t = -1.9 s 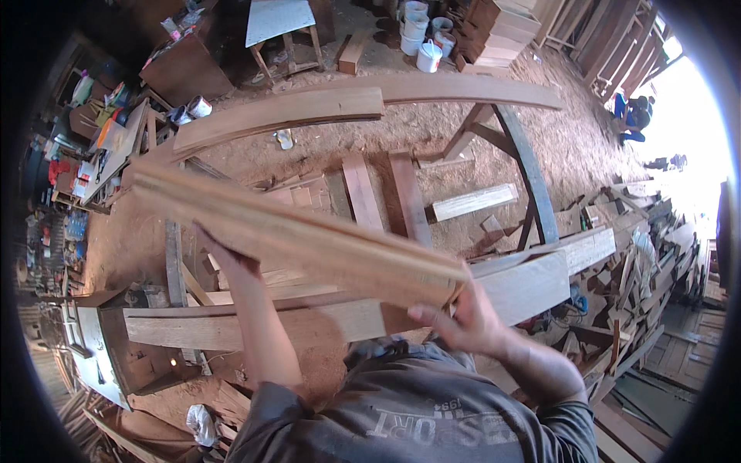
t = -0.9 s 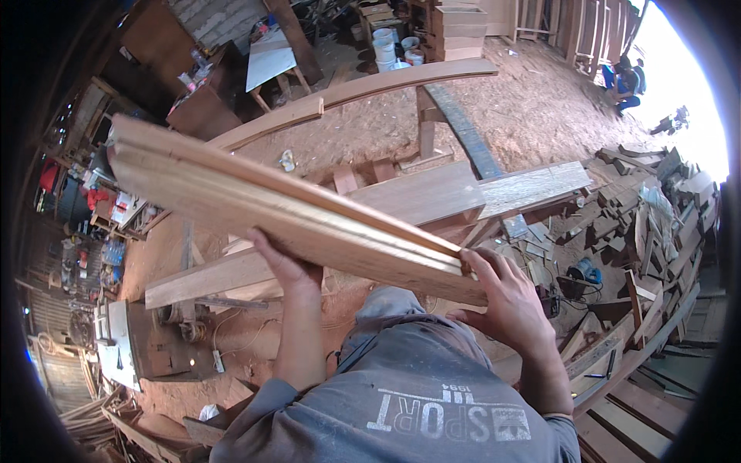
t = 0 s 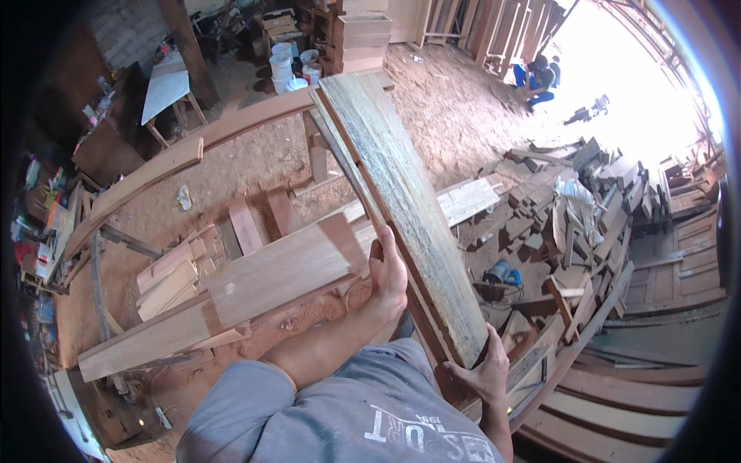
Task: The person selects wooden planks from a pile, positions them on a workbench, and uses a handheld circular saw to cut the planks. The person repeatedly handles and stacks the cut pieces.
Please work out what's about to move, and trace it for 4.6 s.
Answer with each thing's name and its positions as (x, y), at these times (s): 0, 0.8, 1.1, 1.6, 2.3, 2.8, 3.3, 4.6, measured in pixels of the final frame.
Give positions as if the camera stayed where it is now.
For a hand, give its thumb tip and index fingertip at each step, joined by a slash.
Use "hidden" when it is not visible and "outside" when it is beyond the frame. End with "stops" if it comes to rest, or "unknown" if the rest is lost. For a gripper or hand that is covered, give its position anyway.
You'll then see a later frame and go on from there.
bundle of wooden planks: (405, 214) (437, 183) (437, 201) (449, 180) (440, 161) (438, 161) (465, 179) (454, 206)
left hand: (384, 226)/(402, 230) (418, 189)/(415, 198) (410, 167)/(411, 175) (413, 156)/(411, 164) (417, 164)/(427, 168) (412, 170)/(425, 171) (411, 169)/(414, 174) (424, 159)/(423, 166)
right hand: (447, 363)/(491, 323) (502, 280)/(514, 253) (527, 243)/(523, 236) (504, 242)/(517, 220) (490, 263)/(512, 229) (488, 255)/(515, 226) (516, 247)/(543, 220) (518, 211)/(517, 201)

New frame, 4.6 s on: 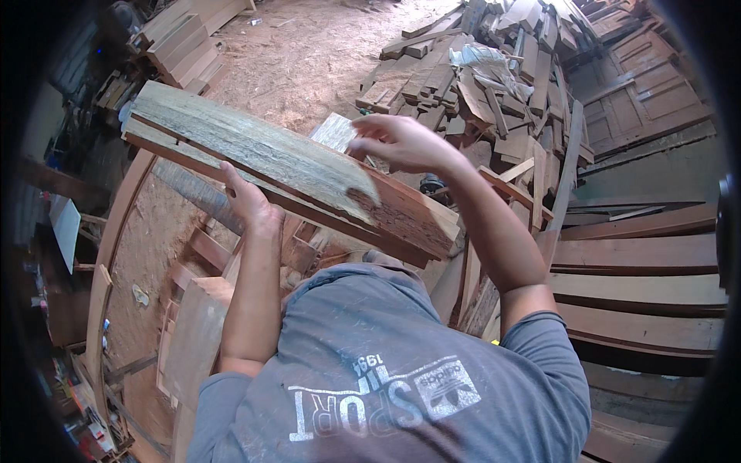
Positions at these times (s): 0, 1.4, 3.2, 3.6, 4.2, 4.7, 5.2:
bundle of wooden planks: (299, 176) (250, 160) (264, 129) (261, 137) (299, 108) (419, 104) (399, 137)
left hand: (226, 163)/(245, 158) (238, 177)/(256, 164) (253, 167)/(273, 153) (266, 164)/(282, 170) (291, 128)/(290, 132) (286, 17)/(275, 34) (334, 123)/(320, 125)
right hand: (352, 149)/(360, 126) (290, 190)/(299, 133) (309, 181)/(331, 104) (305, 195)/(329, 124) (333, 165)/(369, 94) (417, 71)/(466, 58) (456, 104)/(455, 106)

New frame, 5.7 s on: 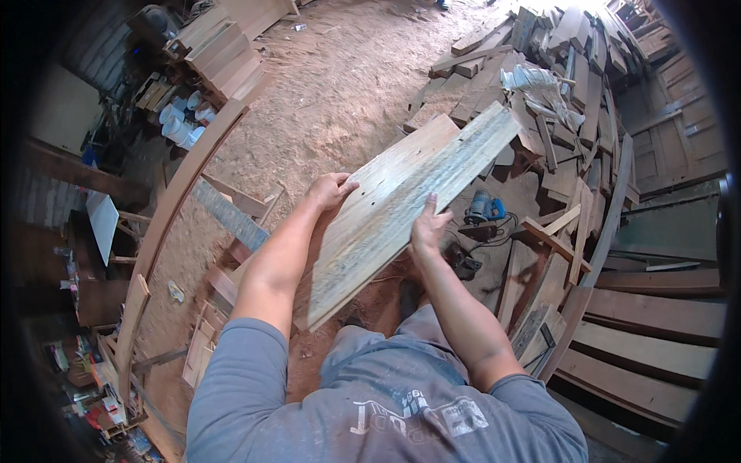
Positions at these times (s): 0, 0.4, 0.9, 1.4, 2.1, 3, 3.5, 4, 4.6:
bundle of wooden planks: (394, 208) (380, 197) (381, 193) (363, 203) (333, 197) (351, 209) (352, 199) stops
left hand: (359, 183)/(354, 179) (359, 191)/(347, 188) (353, 220)/(337, 196) (343, 235)/(321, 205) (331, 221)/(297, 186) (314, 254)/(285, 237) (309, 255)/(279, 236) stops
right hand: (433, 193)/(441, 206) (385, 200)/(396, 213) (393, 202)/(408, 215) (452, 120)/(456, 136) (477, 104)/(466, 101) (452, 133)/(429, 126) (454, 126)/(418, 124) (441, 127)/(410, 130) (442, 123)/(407, 127)

